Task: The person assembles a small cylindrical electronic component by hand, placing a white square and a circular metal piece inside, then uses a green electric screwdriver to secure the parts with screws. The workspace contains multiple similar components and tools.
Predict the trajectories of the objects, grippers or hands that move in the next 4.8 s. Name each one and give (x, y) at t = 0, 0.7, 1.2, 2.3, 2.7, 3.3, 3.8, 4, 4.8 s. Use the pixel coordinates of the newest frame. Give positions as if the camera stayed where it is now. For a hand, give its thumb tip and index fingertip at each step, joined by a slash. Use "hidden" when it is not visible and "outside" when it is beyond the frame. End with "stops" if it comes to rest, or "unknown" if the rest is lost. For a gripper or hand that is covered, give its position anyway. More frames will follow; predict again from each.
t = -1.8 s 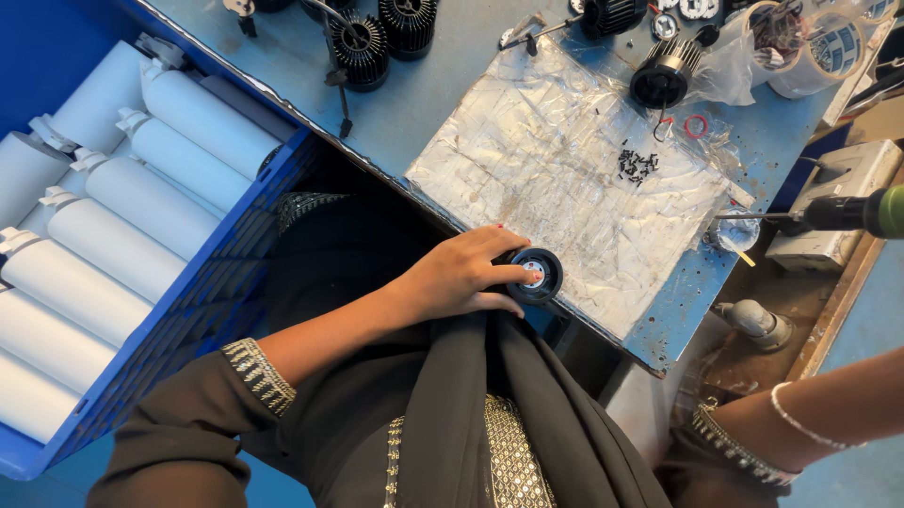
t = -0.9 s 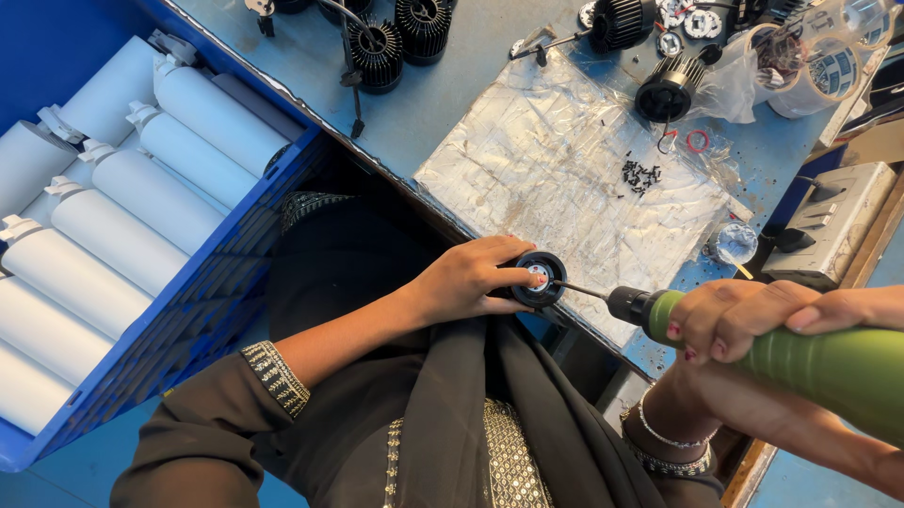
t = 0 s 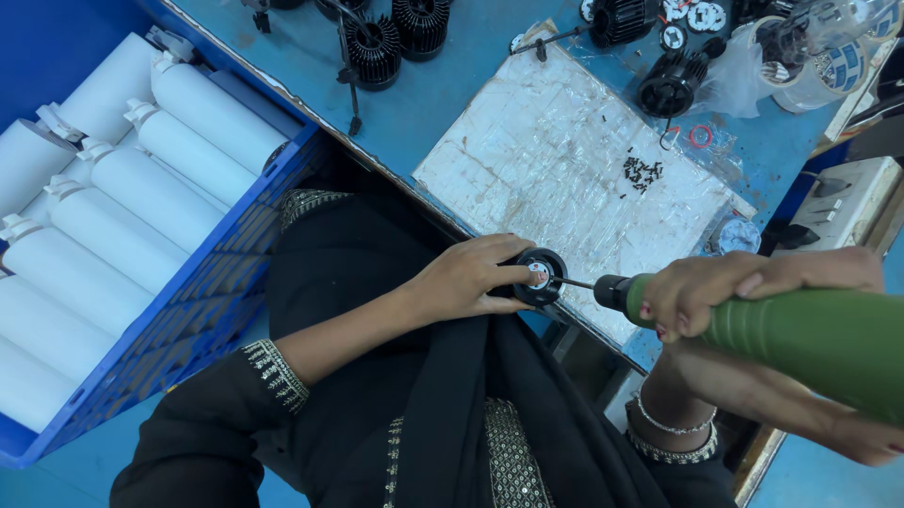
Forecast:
green electric screwdriver: (770, 329) (762, 263) (757, 268) (760, 305) (756, 306) (760, 306) (756, 309) (755, 321) (749, 320)
right hand: (902, 462)/(746, 302) (856, 374)/(724, 223) (833, 390)/(714, 228) (849, 424)/(718, 251) (866, 438)/(741, 245) (873, 441)/(740, 254) (845, 456)/(721, 275) (877, 490)/(722, 300) (880, 491)/(714, 296)

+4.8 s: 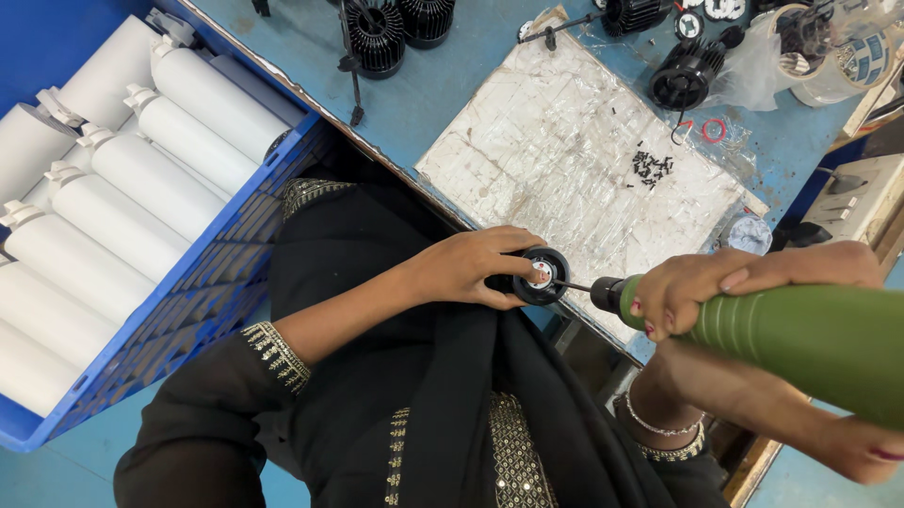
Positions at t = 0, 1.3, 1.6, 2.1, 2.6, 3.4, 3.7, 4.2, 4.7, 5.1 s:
green electric screwdriver: (770, 327) outside outside outside outside outside outside (845, 310) (776, 282) (761, 261)
small black screw: hidden (637, 171) (628, 177) (613, 216) (560, 267) hidden hidden hidden hidden hidden
left hand: (517, 304)/(538, 279) (523, 298)/(540, 268) (519, 292)/(538, 265) (516, 292)/(538, 269) (519, 294)/(544, 270) (524, 293)/(543, 269) (525, 297)/(544, 269) (532, 295)/(544, 267) stops
right hand: (897, 506)/(728, 297) (639, 184)/(639, 166) (630, 181)/(635, 174) (618, 218)/(618, 212) (569, 276)/(566, 262) (637, 274)/(643, 246) (861, 286)/(888, 250) outside outside/(776, 281) outside/(759, 264)

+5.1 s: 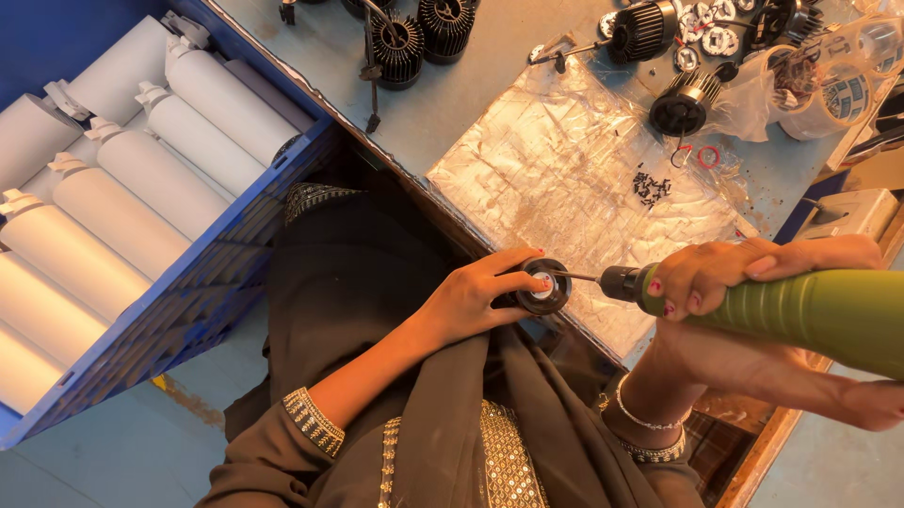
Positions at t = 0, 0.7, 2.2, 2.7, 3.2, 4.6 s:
green electric screwdriver: (770, 306) (777, 308) (776, 327) (770, 330) (778, 340) (764, 342)
right hand: outside/(751, 297) outside/(758, 281) outside/(781, 310) outside/(774, 313) outside/(772, 325) outside/(759, 332)

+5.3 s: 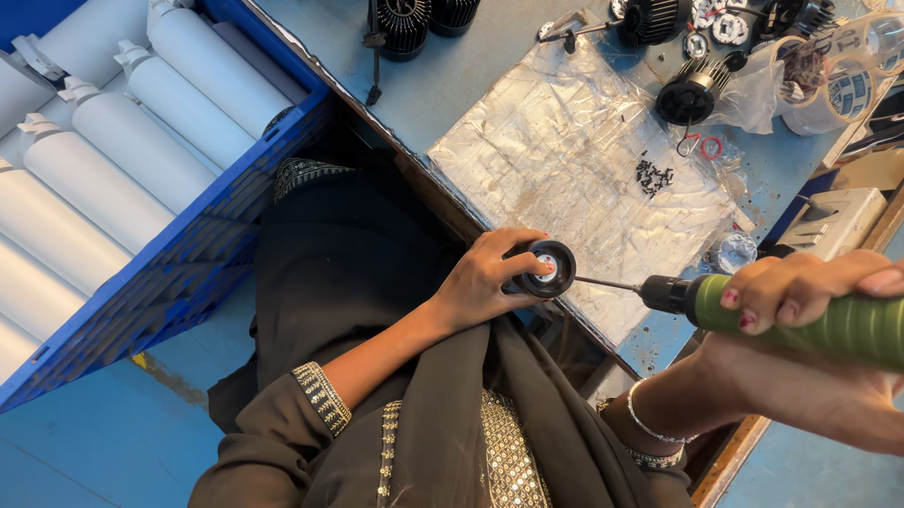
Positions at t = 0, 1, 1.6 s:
right hand: outside/(843, 304) outside/(769, 305) outside/(780, 295)

